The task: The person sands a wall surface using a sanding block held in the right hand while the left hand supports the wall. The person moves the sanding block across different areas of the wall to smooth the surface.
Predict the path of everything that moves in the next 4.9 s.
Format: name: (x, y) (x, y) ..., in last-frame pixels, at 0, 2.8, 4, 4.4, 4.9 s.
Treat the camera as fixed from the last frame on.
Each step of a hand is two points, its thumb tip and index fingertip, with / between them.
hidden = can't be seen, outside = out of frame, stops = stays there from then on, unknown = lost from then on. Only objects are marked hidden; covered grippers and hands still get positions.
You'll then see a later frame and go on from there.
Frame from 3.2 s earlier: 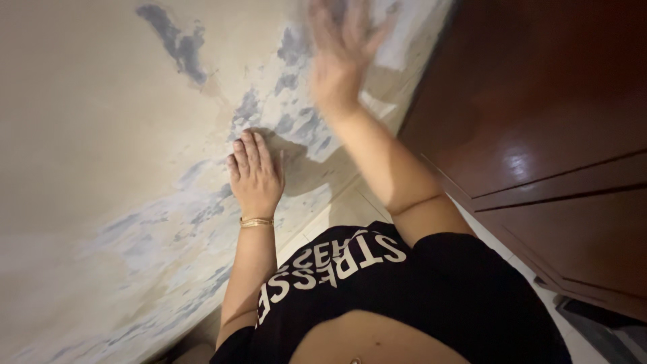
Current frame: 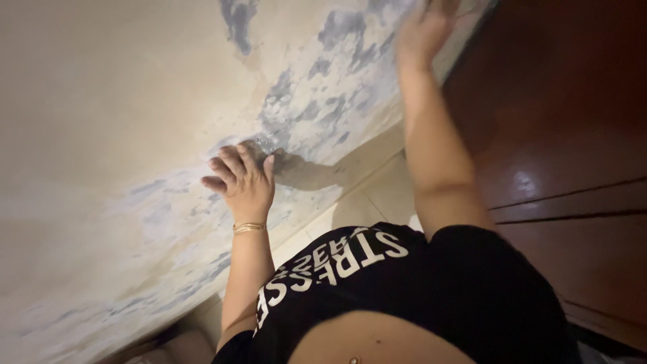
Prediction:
maroon sandpaper piece with grey backing: hidden hidden (442, 15) (337, 122) (338, 115)
left hand: (272, 159)/(236, 144) (265, 160)/(229, 148) (264, 161)/(241, 147) (307, 154)/(291, 134) (304, 154)/(295, 143)

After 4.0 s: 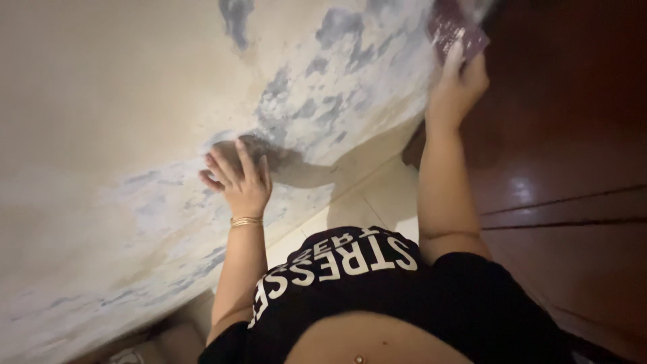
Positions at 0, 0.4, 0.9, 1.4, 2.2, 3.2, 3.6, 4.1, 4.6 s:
maroon sandpaper piece with grey backing: (455, 30) (345, 126) (346, 119) (380, 54) (449, 19) (404, 36) (387, 43) (347, 46) (355, 38)
left hand: (268, 159)/(246, 143) (312, 155)/(298, 134) (309, 155)/(301, 143) (256, 160)/(235, 148) (266, 166)/(234, 147) (265, 162)/(235, 150) (260, 161)/(231, 150) (263, 160)/(236, 146) (261, 159)/(232, 143)
right hand: (455, 45)/(453, 36) (364, 132)/(361, 116) (369, 123)/(362, 105) (361, 77)/(379, 47) (445, 30)/(468, 3) (457, 43)/(465, 25) (391, 59)/(396, 36) (369, 63)/(371, 42) (366, 63)/(371, 40)

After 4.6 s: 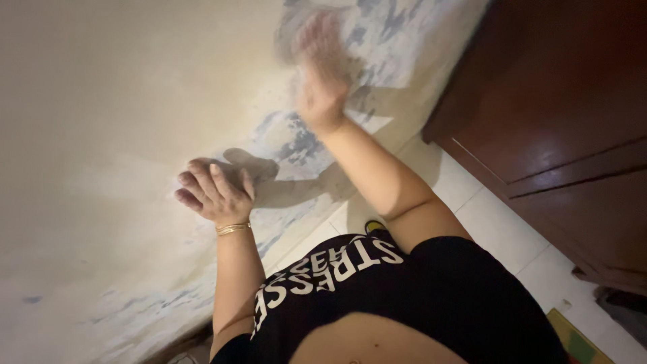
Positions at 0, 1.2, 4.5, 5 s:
right hand: (320, 58)/(316, 34) (325, 49)/(316, 27) outside unknown

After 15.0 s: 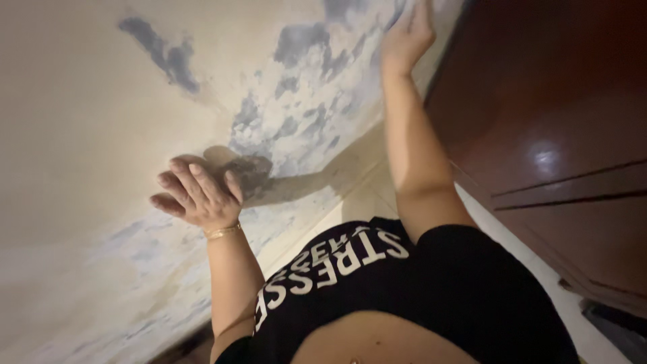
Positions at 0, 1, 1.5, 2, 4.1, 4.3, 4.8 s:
maroon sandpaper piece with grey backing: hidden hidden hidden hidden hidden (375, 10) (359, 13)
right hand: (404, 6)/outside outside outside unknown

